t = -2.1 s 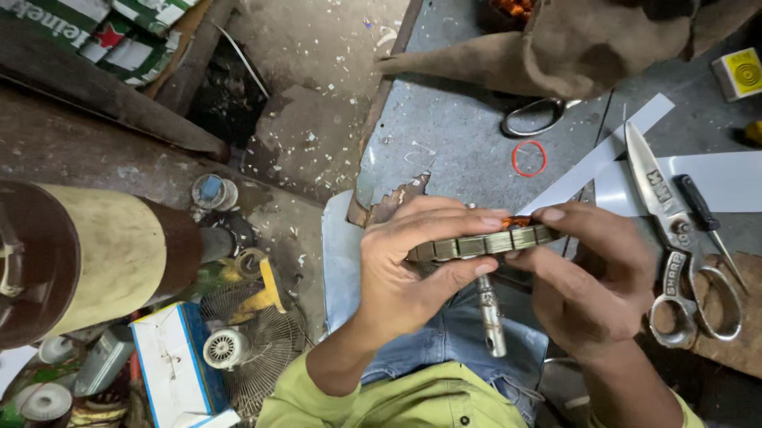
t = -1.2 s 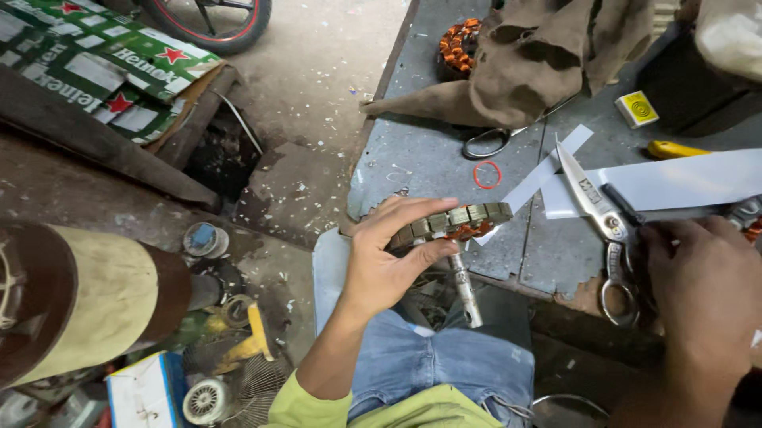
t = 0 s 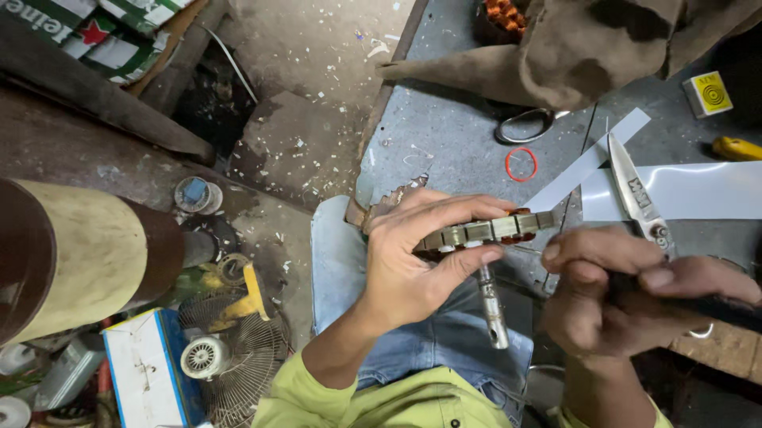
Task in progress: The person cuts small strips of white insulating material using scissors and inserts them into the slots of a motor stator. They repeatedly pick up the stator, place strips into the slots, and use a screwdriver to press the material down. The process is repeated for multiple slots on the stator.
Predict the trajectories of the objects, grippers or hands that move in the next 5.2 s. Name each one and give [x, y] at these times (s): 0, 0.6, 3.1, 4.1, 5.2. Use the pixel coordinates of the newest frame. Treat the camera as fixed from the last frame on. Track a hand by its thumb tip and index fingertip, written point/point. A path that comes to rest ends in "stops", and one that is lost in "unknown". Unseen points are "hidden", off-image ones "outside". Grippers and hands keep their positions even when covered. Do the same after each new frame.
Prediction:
motor stator with copper windings and steel shaft: [486, 232] [483, 229] [459, 157] stops
large silver tailor's scissors: [654, 229] [654, 229] hidden [506, 330] [646, 253]
black-handled screwdriver: [631, 287] [627, 257] hidden [689, 224] [689, 224]
long narrow white insulation strip: [586, 164] [586, 164] [561, 188] [554, 168] [554, 168]
small white insulation piece: hidden hidden hidden [501, 252] [513, 276]
left hand: [500, 251]/[493, 219] [493, 247]/[490, 212] [507, 266]/[522, 252] [500, 259]/[502, 235] [509, 274]/[521, 257]
right hand: [586, 248]/[688, 261] [594, 250]/[652, 249] [552, 344]/[585, 306] [494, 355]/[505, 296] [650, 301]/[694, 242]

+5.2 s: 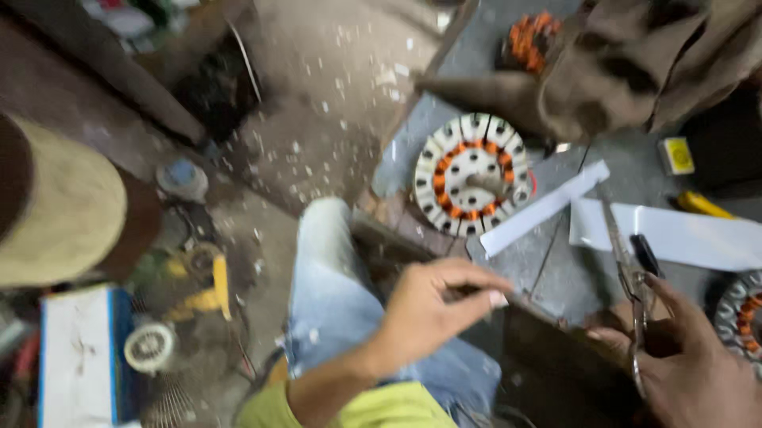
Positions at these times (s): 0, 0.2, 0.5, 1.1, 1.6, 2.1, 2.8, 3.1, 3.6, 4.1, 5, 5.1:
motor stator with copper windings and steel shaft: [472, 175] [472, 175] [472, 175] [468, 179] [502, 257] [503, 264] [504, 258] [507, 255] [509, 256] [510, 254] [500, 232] [494, 220]
large silver tailor's scissors: [632, 283] [623, 254] [630, 248] stops
small white insulation piece: [498, 300] [502, 305] [505, 302] [513, 296] [521, 290] [509, 294] [506, 290] [510, 283] [516, 279] [511, 269] [503, 253] [537, 317]
left hand: [494, 297]/[508, 282] [492, 305]/[503, 293] [520, 335]/[523, 318] [450, 141]/[447, 128] [471, 284]/[484, 239] [466, 291]/[482, 253] [481, 288]/[490, 246] [484, 288]/[491, 245] [492, 282]/[499, 244] [493, 276]/[502, 240] [476, 238]/[486, 214] [467, 227]/[479, 206]
right hand: [609, 352]/[649, 302] [606, 317]/[620, 281] [533, 302]/[539, 282] [577, 327]/[586, 304] [518, 299]/[531, 293] [514, 316]/[519, 286] [516, 334]/[509, 289] [509, 323]/[513, 276] [531, 321]/[525, 270] [535, 316]/[524, 278] [521, 262]/[537, 251] [533, 289]/[564, 269]

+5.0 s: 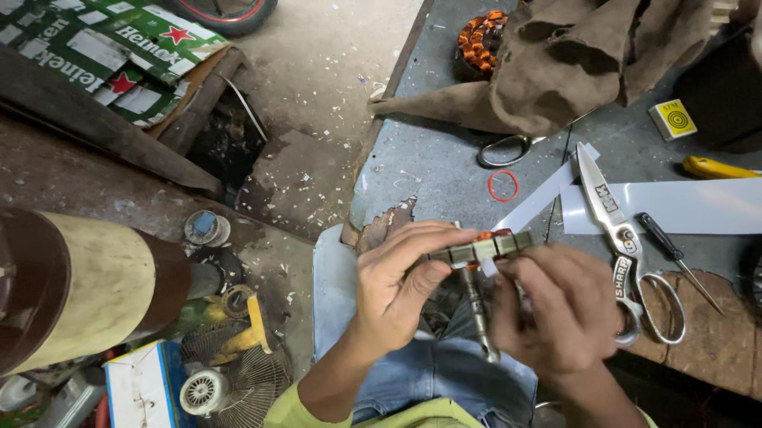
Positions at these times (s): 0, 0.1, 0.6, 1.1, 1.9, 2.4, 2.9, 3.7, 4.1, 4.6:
motor stator with copper windings and steel shaft: [476, 248] [468, 237] [467, 240] [467, 237] [498, 255] [502, 257] [498, 259] [492, 265] [492, 269] [487, 263]
black-handled screwdriver: [675, 254] [675, 254] [675, 254] [675, 254] [727, 317] [664, 267] [653, 340] [659, 264] [641, 324] [593, 388]
small white insulation piece: [488, 266] [535, 329] hidden hidden hidden hidden hidden hidden hidden hidden
left hand: [448, 262]/[460, 231] [438, 252]/[452, 223] [450, 340]/[410, 229] [476, 269]/[459, 227] [512, 284]/[497, 228] [516, 287]/[502, 229] [508, 277]/[501, 239] [499, 283]/[490, 245] [500, 285]/[489, 247] [498, 279]/[486, 242]
right hand: [510, 271]/[520, 260] [527, 297]/[551, 275] [473, 304]/[513, 240] [690, 258]/[710, 238] [677, 299]/[725, 286] [596, 257]/[673, 258] [548, 276]/[615, 295] [609, 267]/[658, 262] [582, 307]/[598, 296] [562, 369]/[558, 332]

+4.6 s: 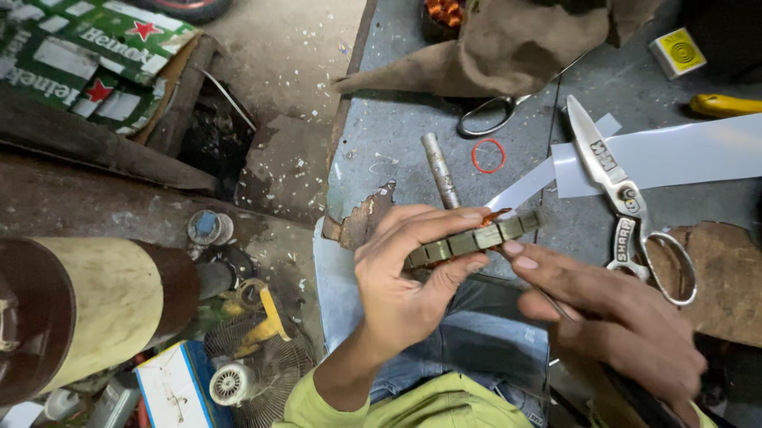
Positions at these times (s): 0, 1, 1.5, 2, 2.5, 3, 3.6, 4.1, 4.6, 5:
motor stator with copper windings and steel shaft: [472, 241] [469, 251] [483, 261] [483, 262] [489, 256] [493, 260] [495, 265] [493, 286] [500, 302] [493, 277]
black-handled screwdriver: [598, 354] [684, 217] stops
small white insulation piece: hidden hidden [534, 287] [515, 282] [519, 271] [522, 282] [525, 237] [518, 249] [511, 261] [505, 272]
left hand: [485, 256]/[468, 219] [477, 270]/[463, 230] [492, 277]/[476, 238] [491, 282]/[479, 241] [498, 274]/[487, 233] [493, 287]/[491, 240] [493, 293]/[494, 245] [498, 325]/[479, 258] [502, 348]/[482, 291] [505, 312]/[471, 250]
right hand: [565, 337]/[557, 301] [633, 385]/[670, 374] [552, 292]/[563, 280] [535, 299]/[527, 283] [543, 311]/[523, 275] [540, 315]/[521, 276] [557, 332]/[530, 286] [520, 293]/[528, 250] [529, 324]/[540, 290] [513, 293]/[546, 278]

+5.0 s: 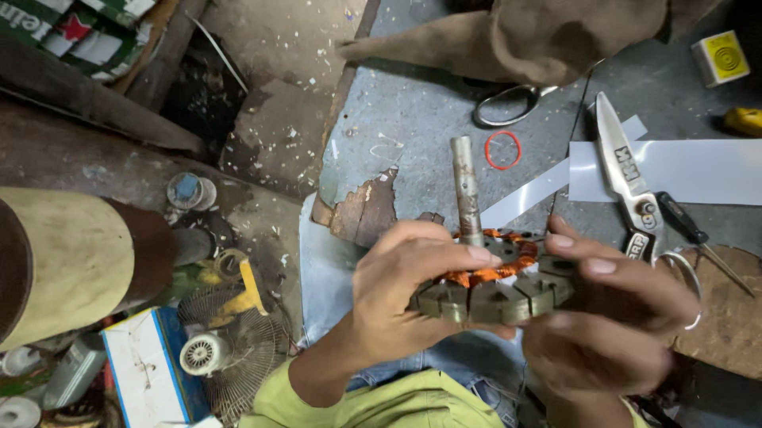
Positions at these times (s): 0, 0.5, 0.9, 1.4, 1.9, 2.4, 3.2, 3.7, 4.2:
motor stator with copper windings and steel shaft: [494, 283] [487, 272] [459, 216] [463, 229] [472, 225] [477, 227] [477, 230] [478, 232] [445, 184]
black-handled screwdriver: [698, 240] [698, 240] [698, 240] [714, 252] [741, 272] [682, 254] [659, 320] [665, 267] [741, 238]
left hand: [501, 320]/[476, 252] [504, 308]/[468, 232] [458, 231]/[418, 182] [477, 235]/[462, 179] [492, 255]/[483, 187] [496, 258]/[486, 194] [490, 251]/[478, 207] [487, 250]/[476, 204] [434, 174]/[429, 142]
right hand: [515, 304]/[551, 290] [498, 278]/[527, 282] [683, 250]/[703, 237] [751, 253]/[747, 255] [652, 254]/[748, 245] [597, 235]/[682, 235] [564, 272]/[636, 285] [594, 261]/[647, 251] [629, 208]/[672, 216]

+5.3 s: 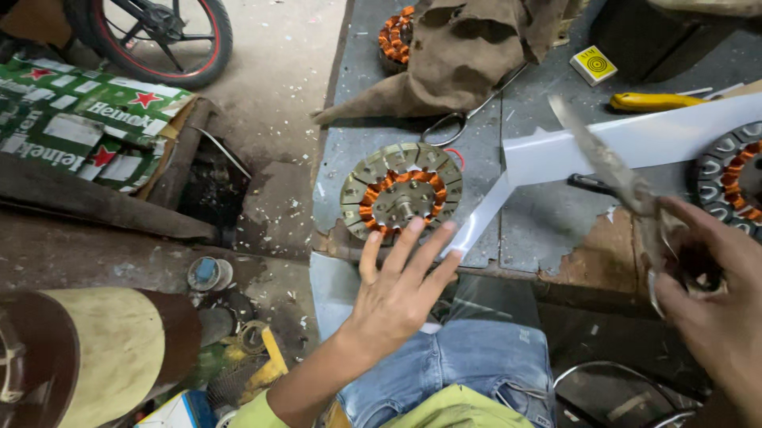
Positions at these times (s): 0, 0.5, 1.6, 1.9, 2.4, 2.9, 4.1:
motor stator with copper windings and steel shaft: [401, 194] [401, 194] [401, 194] [401, 194] [401, 194] [401, 194] [430, 209]
large silver tailor's scissors: [643, 204] [614, 328] [495, 333] [492, 327] [498, 329] [601, 230] [570, 196]
long narrow white insulation strip: [494, 197] [486, 227] [480, 213] [481, 212] [500, 201] stops
left hand: [447, 277]/[453, 253] [427, 270]/[419, 248] [445, 276]/[440, 253] [433, 276]/[423, 242] [438, 281]/[420, 242] [438, 276]/[441, 255] [430, 232]/[416, 191]
right hand: [646, 270]/[666, 193] [578, 384]/[606, 334] [497, 380]/[495, 340] [510, 393]/[493, 321] [498, 375]/[497, 325] [627, 296]/[639, 222] [551, 239]/[552, 218]

